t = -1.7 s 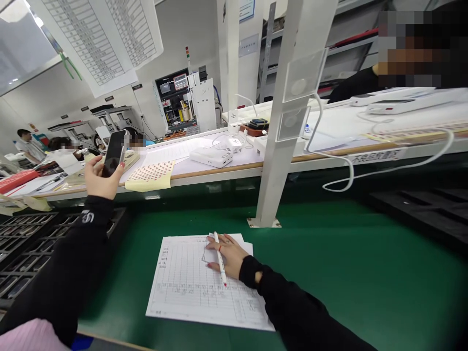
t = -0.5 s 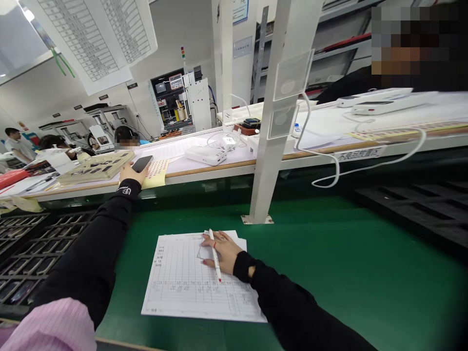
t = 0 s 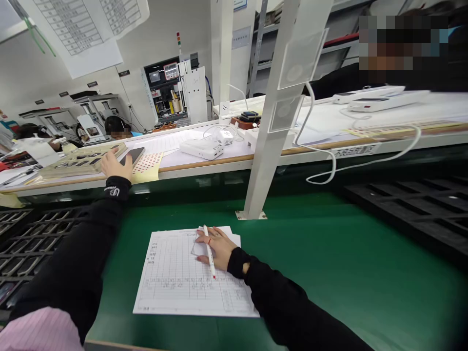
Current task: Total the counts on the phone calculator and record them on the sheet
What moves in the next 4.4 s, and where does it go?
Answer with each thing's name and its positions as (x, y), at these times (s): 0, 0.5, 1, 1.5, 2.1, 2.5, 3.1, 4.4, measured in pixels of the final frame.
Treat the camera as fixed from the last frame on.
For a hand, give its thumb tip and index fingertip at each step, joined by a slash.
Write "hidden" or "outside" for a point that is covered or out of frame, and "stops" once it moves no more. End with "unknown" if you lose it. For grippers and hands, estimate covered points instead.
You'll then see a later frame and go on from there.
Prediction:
white pen with red end: (209, 252) (213, 251) (217, 247) (224, 244) (227, 244) (226, 242) (226, 242) (230, 238)
small folded note paper: (216, 244) (216, 244) (217, 242) (226, 239) (228, 240) (227, 238) (229, 239) (236, 239)
left hand: (129, 158)/(119, 152) (158, 237)/(160, 227) (170, 255)/(165, 230) (170, 257)/(164, 231) (171, 260)/(163, 232) (170, 261)/(168, 243) (258, 326)/(240, 282) (141, 291)/(150, 272)
right hand: (198, 261)/(196, 243) (201, 257)/(201, 241) (204, 252)/(204, 238) (211, 248)/(212, 233) (214, 250)/(212, 234) (213, 248)/(212, 234) (214, 247)/(213, 233) (218, 239)/(217, 229)

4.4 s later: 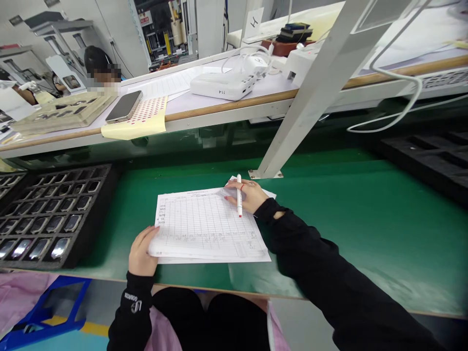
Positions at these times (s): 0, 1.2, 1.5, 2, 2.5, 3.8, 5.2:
white pen with red end: (239, 196) (245, 193) (259, 197) (284, 219) (287, 238) (297, 227) (293, 229)
set of printed record sheets: (207, 227) (206, 227) (206, 226) (205, 226) (204, 220) (200, 216) (201, 216)
small folded note paper: (249, 196) (256, 197) (258, 208) (273, 220) (284, 231) (279, 226) (277, 225)
left hand: (152, 244)/(159, 229) (162, 206)/(166, 201) (165, 200)/(166, 198) (165, 199)/(167, 198) (164, 194)/(166, 195) (162, 191)/(160, 200) (162, 192)/(160, 201)
right hand: (227, 198)/(225, 188) (231, 194)/(231, 186) (244, 196)/(244, 188) (265, 211)/(265, 203) (265, 231)/(270, 218) (279, 216)/(285, 208) (279, 221)/(280, 212)

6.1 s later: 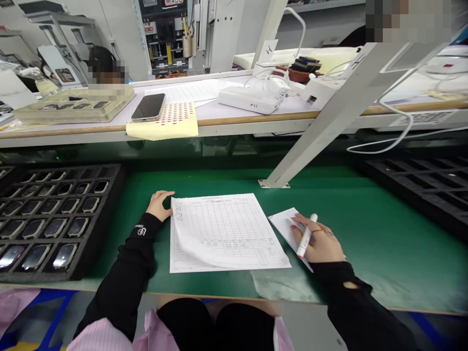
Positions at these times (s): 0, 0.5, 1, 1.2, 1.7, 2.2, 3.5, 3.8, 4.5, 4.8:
white pen with red end: (307, 236) (307, 236) (307, 237) (308, 239) (310, 234) (310, 220) hidden (319, 215) (273, 209) (275, 207)
small folded note paper: (292, 233) (292, 233) (292, 233) (292, 233) (292, 233) (292, 230) hidden (290, 225) (264, 219) (262, 217)
left hand: (175, 208)/(175, 194) (168, 199)/(170, 196) (173, 201)/(174, 199) (175, 203)/(175, 200) (180, 209)/(176, 200) stops
right hand: (294, 229)/(292, 219) (293, 229)/(292, 220) (294, 228)/(292, 220) (290, 229)/(290, 221) (289, 228)/(300, 220) (291, 217)/(304, 214) unknown

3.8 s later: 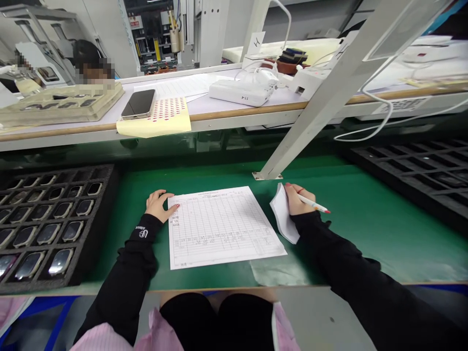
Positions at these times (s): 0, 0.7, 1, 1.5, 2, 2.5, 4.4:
white pen with red end: (311, 203) (268, 201) (269, 199) (275, 198) (295, 201) (295, 202) hidden
set of printed record sheets: (221, 227) (221, 227) (221, 227) (221, 227) (221, 227) (221, 227) (217, 217)
small folded note paper: (284, 214) (259, 211) (257, 210) (261, 210) (271, 209) (270, 209) hidden
right hand: (283, 185)/(278, 192) (255, 190)/(256, 192) (254, 186)/(256, 191) (257, 185)/(256, 189) (271, 181)/(272, 194) (272, 182)/(267, 191) unknown

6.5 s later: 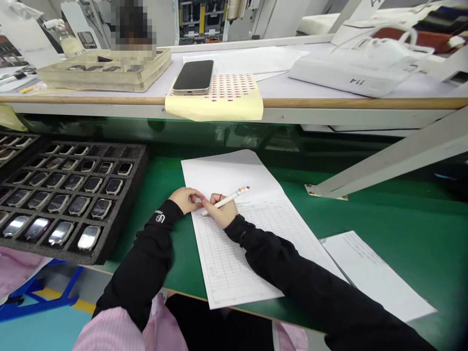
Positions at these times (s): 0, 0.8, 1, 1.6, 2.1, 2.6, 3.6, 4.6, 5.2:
white pen with red end: (225, 200) (230, 202) (228, 202) (229, 202) (229, 203) (234, 201) (259, 200) stops
left hand: (202, 204)/(203, 200) (203, 200)/(203, 200) (203, 200)/(203, 200) (204, 200)/(203, 200) (205, 200)/(203, 199) (205, 200)/(203, 199) (248, 241)/(252, 239) (243, 239)/(248, 239) (243, 239)/(248, 239)
right hand: (202, 200)/(215, 209) (207, 201)/(219, 210) (207, 201)/(218, 210) (208, 201)/(219, 209) (210, 202)/(220, 209) (213, 201)/(223, 208) (230, 192)/(242, 204) (230, 199)/(243, 207) (232, 198)/(244, 207)

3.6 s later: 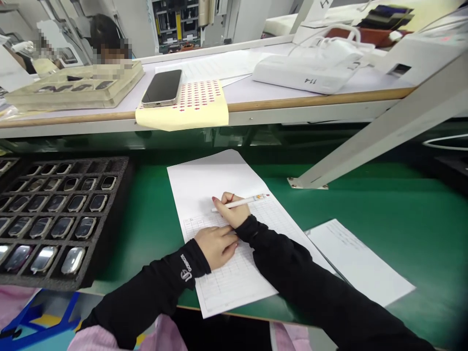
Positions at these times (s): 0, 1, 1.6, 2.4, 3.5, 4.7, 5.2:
white pen with red end: (241, 202) (236, 203) (238, 202) (248, 195) (253, 196) stops
left hand: (236, 244)/(239, 241) (231, 242)/(236, 242) (230, 242)/(236, 241) (260, 280)/(259, 244) (264, 263)/(264, 239) (262, 263)/(264, 239) unknown
right hand: (213, 197)/(226, 208) (215, 203)/(227, 210) (216, 202)/(228, 210) (225, 193)/(235, 202) (231, 197)/(243, 204) stops

